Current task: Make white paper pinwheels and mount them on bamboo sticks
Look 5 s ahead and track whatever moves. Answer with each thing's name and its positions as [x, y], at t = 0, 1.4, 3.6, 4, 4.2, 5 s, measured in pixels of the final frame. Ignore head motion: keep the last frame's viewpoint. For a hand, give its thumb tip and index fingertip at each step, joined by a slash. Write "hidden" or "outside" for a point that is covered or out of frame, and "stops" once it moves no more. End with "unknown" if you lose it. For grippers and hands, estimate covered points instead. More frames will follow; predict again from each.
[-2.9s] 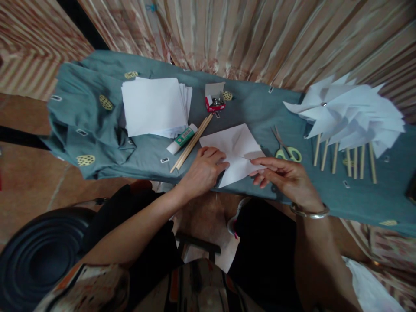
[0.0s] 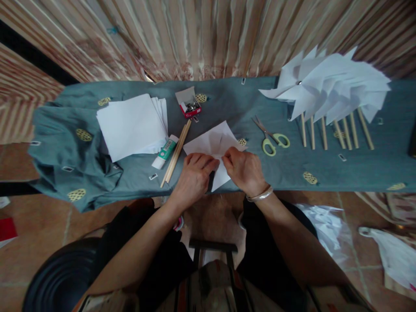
left hand: [207, 171]/[220, 164] [212, 166]/[220, 161] [191, 165]/[208, 154] [192, 166]/[208, 154] [193, 164]/[206, 152] [208, 168]/[216, 156]
right hand: [225, 157]/[226, 159] [226, 164]/[221, 158] [224, 163]/[217, 161] [241, 141]/[240, 129] [236, 143]/[238, 128] [240, 168]/[240, 159]

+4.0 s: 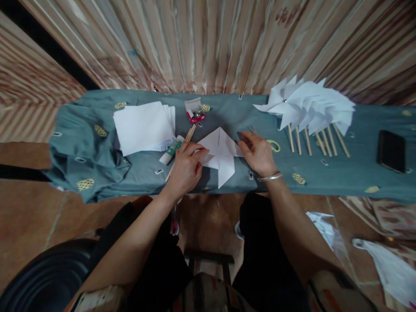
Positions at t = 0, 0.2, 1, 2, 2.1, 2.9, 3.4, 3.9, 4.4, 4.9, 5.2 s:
partly folded white paper pinwheel: [220, 153] [219, 153] [221, 159] [211, 159] [215, 160] [211, 160] [208, 161] [216, 159] stops
left hand: [197, 162]/[211, 152] [198, 160]/[209, 150] [211, 163]/[218, 153] [226, 186]/[232, 180] [229, 189]/[235, 183] [214, 187]/[220, 183] [211, 186]/[218, 182] [211, 183]/[214, 178] [213, 184]/[217, 180] stops
right hand: [239, 143]/[238, 134] [235, 145]/[236, 133] [238, 165]/[238, 160] [246, 169]/[241, 155] [243, 172]/[239, 155] [234, 175]/[228, 170] [231, 177]/[222, 167] [233, 178]/[227, 176] [228, 178]/[225, 179] [230, 175]/[230, 175] [231, 173]/[231, 174]

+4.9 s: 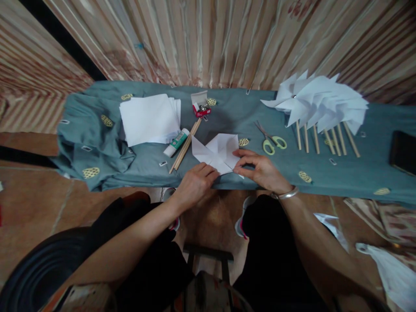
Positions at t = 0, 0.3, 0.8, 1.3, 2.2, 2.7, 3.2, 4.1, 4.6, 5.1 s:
left hand: [214, 178]/[218, 176] [214, 179]/[219, 176] [215, 178]/[221, 171] [217, 180]/[223, 173] [215, 183]/[220, 178] [214, 184]/[218, 180] [215, 184]/[218, 180] [214, 184]/[218, 179] [205, 170]/[208, 162] [197, 158]/[201, 152]
right hand: [234, 169]/[234, 170] [235, 168]/[235, 169] [223, 161]/[222, 162] [220, 158]/[220, 160] [217, 157]/[217, 159] [216, 157]/[216, 159] [215, 157]/[216, 158] [219, 162]/[210, 161] [223, 164]/[209, 159] [224, 163]/[210, 158]

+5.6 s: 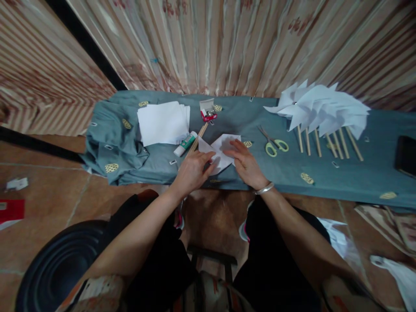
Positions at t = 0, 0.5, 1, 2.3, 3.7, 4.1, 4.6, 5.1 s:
left hand: [215, 164]/[216, 155] [221, 173]/[224, 156] [219, 172]/[225, 155] [216, 161]/[217, 161] [216, 165]/[220, 159] [215, 166]/[220, 161] [216, 172]/[222, 169] [224, 184]/[231, 170]
right hand: [236, 160]/[222, 153] [241, 149]/[237, 136] [242, 141]/[239, 130] [232, 179]/[226, 170] [224, 170]/[223, 171] [230, 173]/[226, 170] [231, 181]/[229, 173] [237, 177]/[241, 154]

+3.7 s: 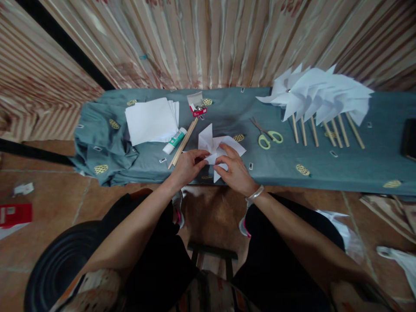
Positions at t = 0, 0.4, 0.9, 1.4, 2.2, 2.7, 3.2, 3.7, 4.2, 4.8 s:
left hand: [207, 161]/[211, 155] [206, 162]/[211, 157] [207, 168]/[212, 165] [215, 181]/[222, 166] [208, 173]/[213, 170] [214, 173]/[217, 172] [215, 174]/[218, 171] [215, 173]/[215, 173] [214, 171]/[217, 169] [214, 172]/[219, 169]
right hand: [215, 167]/[214, 167] [221, 169]/[217, 167] [222, 177]/[220, 169] [228, 173]/[231, 149] [237, 167]/[231, 159] [236, 161]/[231, 161] [230, 164]/[224, 164] [222, 159]/[221, 161] stops

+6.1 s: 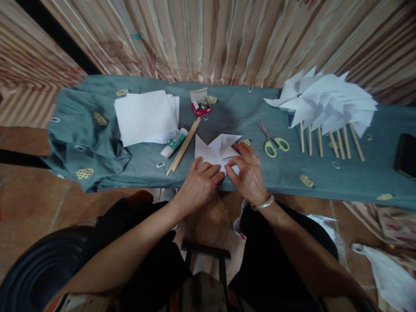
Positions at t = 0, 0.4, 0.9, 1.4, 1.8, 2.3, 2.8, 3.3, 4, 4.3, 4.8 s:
left hand: [217, 181]/[224, 176] [217, 181]/[223, 176] [218, 181]/[223, 177] [219, 181]/[225, 175] [187, 163]/[198, 157] [205, 160]/[211, 161] [210, 157]/[215, 158] stops
right hand: [228, 165]/[227, 168] [228, 166]/[227, 169] [224, 169]/[216, 161] [224, 169]/[217, 163] [225, 167]/[216, 165] [226, 167]/[215, 163] [227, 168]/[217, 163] [228, 163]/[221, 159] [223, 167]/[228, 167] stops

